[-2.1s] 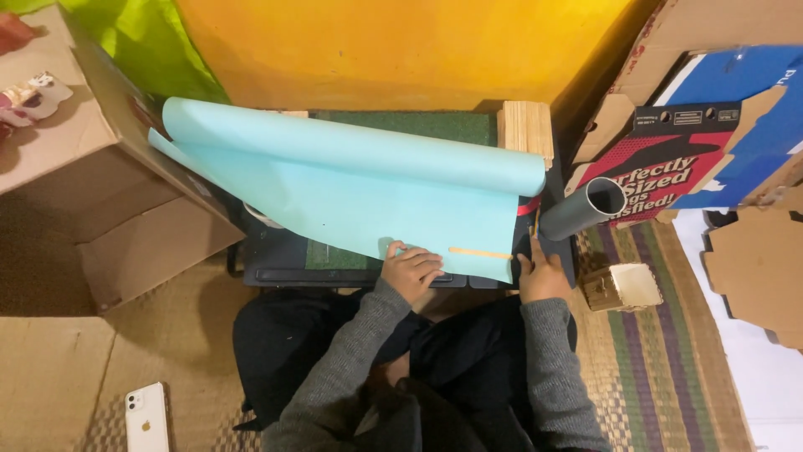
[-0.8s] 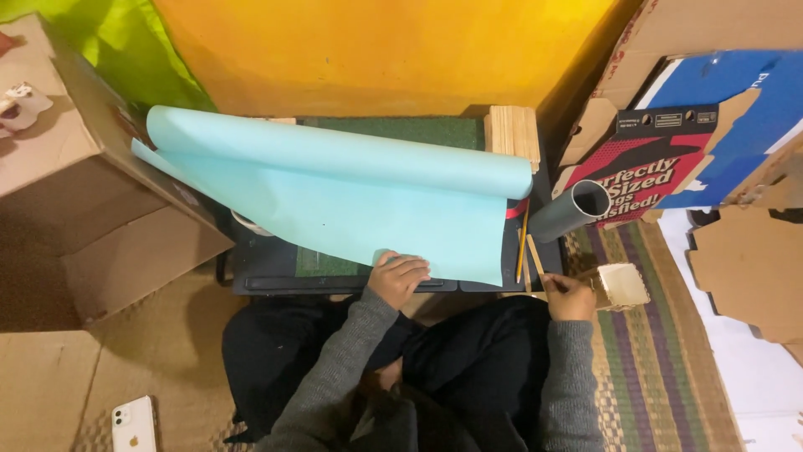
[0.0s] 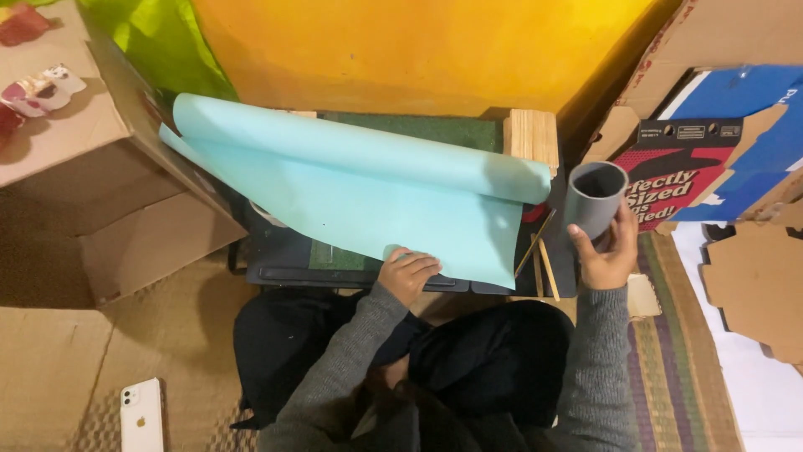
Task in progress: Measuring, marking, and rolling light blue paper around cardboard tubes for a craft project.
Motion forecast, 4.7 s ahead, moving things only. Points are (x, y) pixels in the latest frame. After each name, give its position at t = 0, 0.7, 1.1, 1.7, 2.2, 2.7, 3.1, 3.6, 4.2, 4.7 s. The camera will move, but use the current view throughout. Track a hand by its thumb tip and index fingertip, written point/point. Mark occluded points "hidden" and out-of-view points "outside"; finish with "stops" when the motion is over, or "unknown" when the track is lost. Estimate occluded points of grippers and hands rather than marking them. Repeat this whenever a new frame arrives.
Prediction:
short gray tube: (593, 203) (451, 246) (452, 248) (459, 248) (464, 249) (463, 249) (475, 253) stops
left hand: (435, 265)/(440, 267) (438, 259)/(422, 259) (435, 257)/(435, 245) (434, 261)/(448, 231) (437, 260)/(448, 231) (432, 259)/(440, 226) (434, 260)/(441, 225) (434, 259)/(445, 226) (448, 263)/(459, 237) (451, 263)/(459, 238)
right hand: (563, 224)/(616, 192) (458, 266)/(461, 230) (465, 281)/(458, 230) (473, 270)/(466, 225) (481, 273)/(484, 231) (484, 266)/(487, 236) (497, 277)/(500, 239) stops

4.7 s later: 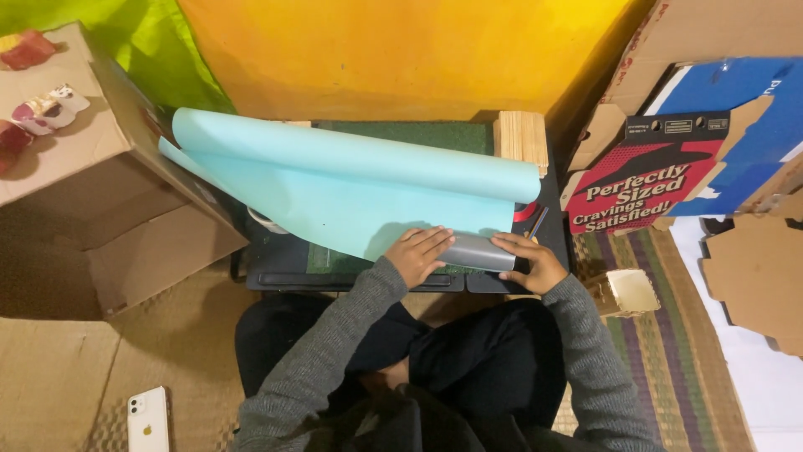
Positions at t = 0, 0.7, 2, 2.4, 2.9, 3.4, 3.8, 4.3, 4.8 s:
light blue paper roll: (359, 190) (359, 191) (361, 185) (365, 187) (368, 186) (367, 192) (375, 198) (374, 204) (371, 210)
short gray tube: (477, 252) (477, 240) (461, 217) (468, 218) (475, 212) (477, 214) (497, 213) (495, 225) (494, 228)
left hand: (447, 261)/(454, 236) (451, 244)/(454, 223) (407, 242)/(421, 210) (362, 229)/(373, 213) (253, 194)/(263, 196) (256, 222)/(269, 220) (276, 233)/(279, 232) (273, 222)/(270, 218) (467, 286)/(478, 246)
right hand: (497, 274)/(492, 239) (501, 261)/(495, 223) (488, 245)/(490, 219) (491, 242)/(494, 219) (495, 241)/(501, 218) (501, 242)/(501, 208) (526, 241)/(524, 207) (522, 252)/(518, 222) (520, 258)/(516, 222)

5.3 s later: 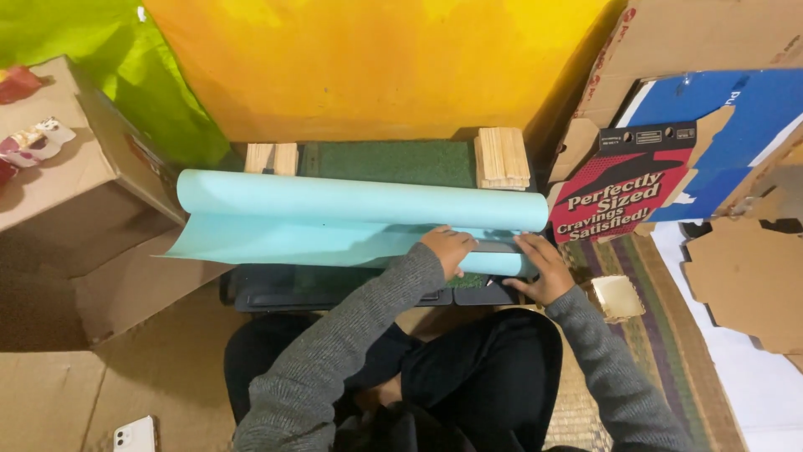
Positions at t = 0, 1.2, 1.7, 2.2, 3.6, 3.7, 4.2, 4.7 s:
light blue paper roll: (359, 226) (360, 225) (353, 224) (357, 213) (354, 199) stops
left hand: (471, 280)/(473, 239) (492, 265)/(499, 254) (486, 256)/(497, 245) (480, 248)/(495, 235) (466, 257)/(481, 217) (468, 257)/(481, 218) (469, 254)/(480, 219) (468, 250)/(476, 218)
right hand: (506, 279)/(514, 235) (535, 254)/(543, 242) (505, 233)/(502, 197) (508, 192)/(503, 165) (509, 181)/(505, 161) (511, 180)/(512, 170) (504, 233)/(494, 217) (503, 260)/(495, 219)

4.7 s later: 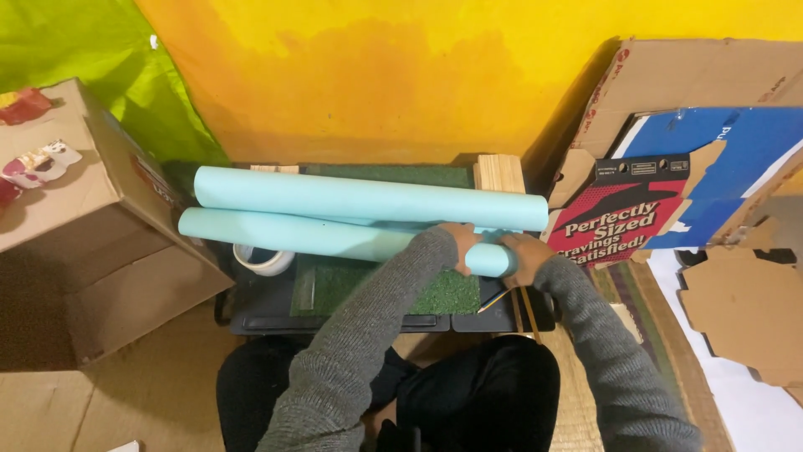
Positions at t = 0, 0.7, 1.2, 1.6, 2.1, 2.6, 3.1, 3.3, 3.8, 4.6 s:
left hand: (471, 273)/(478, 241) (459, 277)/(453, 240) (463, 264)/(455, 231) (468, 240)/(453, 222) (462, 232)/(451, 222) (478, 246)/(494, 225) (485, 234)/(491, 226) (488, 233)/(494, 227) (479, 243)/(485, 240) (473, 285)/(476, 239)
right hand: (505, 284)/(497, 243) (502, 278)/(496, 241) (502, 269)/(501, 237) (508, 261)/(507, 231) (508, 271)/(509, 232) (507, 269)/(512, 231) (527, 224)/(539, 202) (495, 227)/(488, 183) (504, 219)/(499, 190) (497, 220)/(493, 191)

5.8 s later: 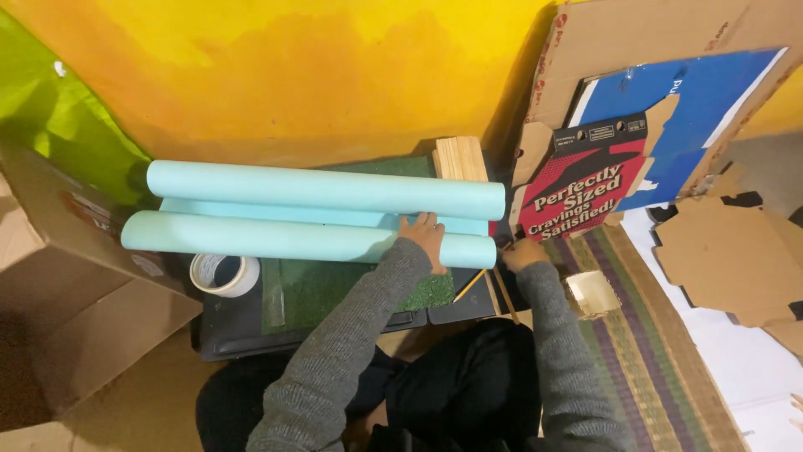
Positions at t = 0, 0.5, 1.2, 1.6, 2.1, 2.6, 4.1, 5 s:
yellow and blue pencil: (481, 274) (535, 251) (526, 225) (534, 230) (535, 227) (534, 228) (534, 230) (572, 227)
right hand: (506, 253)/(506, 258) (560, 228)/(554, 235) (514, 223)/(536, 221) (523, 224)/(534, 222) (496, 226)/(510, 230) (494, 226)/(509, 229) (494, 228)/(508, 231) (532, 229)/(548, 223)

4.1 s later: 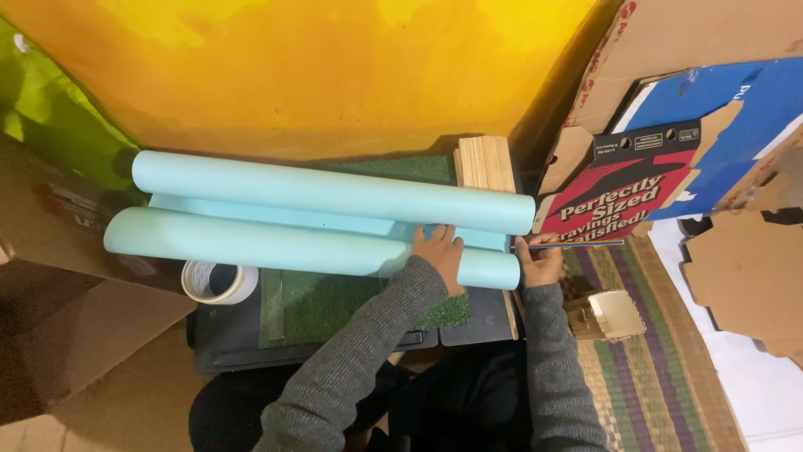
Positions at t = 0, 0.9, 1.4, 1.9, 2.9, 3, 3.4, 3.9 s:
light blue paper roll: (324, 221) (327, 222) (327, 220) (327, 220) (329, 223) (328, 226) (328, 228) (320, 242)
yellow and blue pencil: (567, 245) (614, 247) (553, 286) (549, 270) (529, 276) stops
left hand: (459, 286)/(454, 241) (460, 287)/(456, 242) (460, 285)/(460, 247) (459, 282)/(464, 244) (470, 295)/(464, 257) (468, 297)/(464, 254) (468, 304)/(465, 247) (479, 318)/(459, 267)
right hand: (521, 237)/(536, 241) (564, 242)/(583, 238) (508, 309)/(532, 303) (539, 295)/(548, 264) (522, 280)/(521, 273) (524, 282)/(518, 274) (534, 269)/(521, 269) (513, 248)/(523, 248)

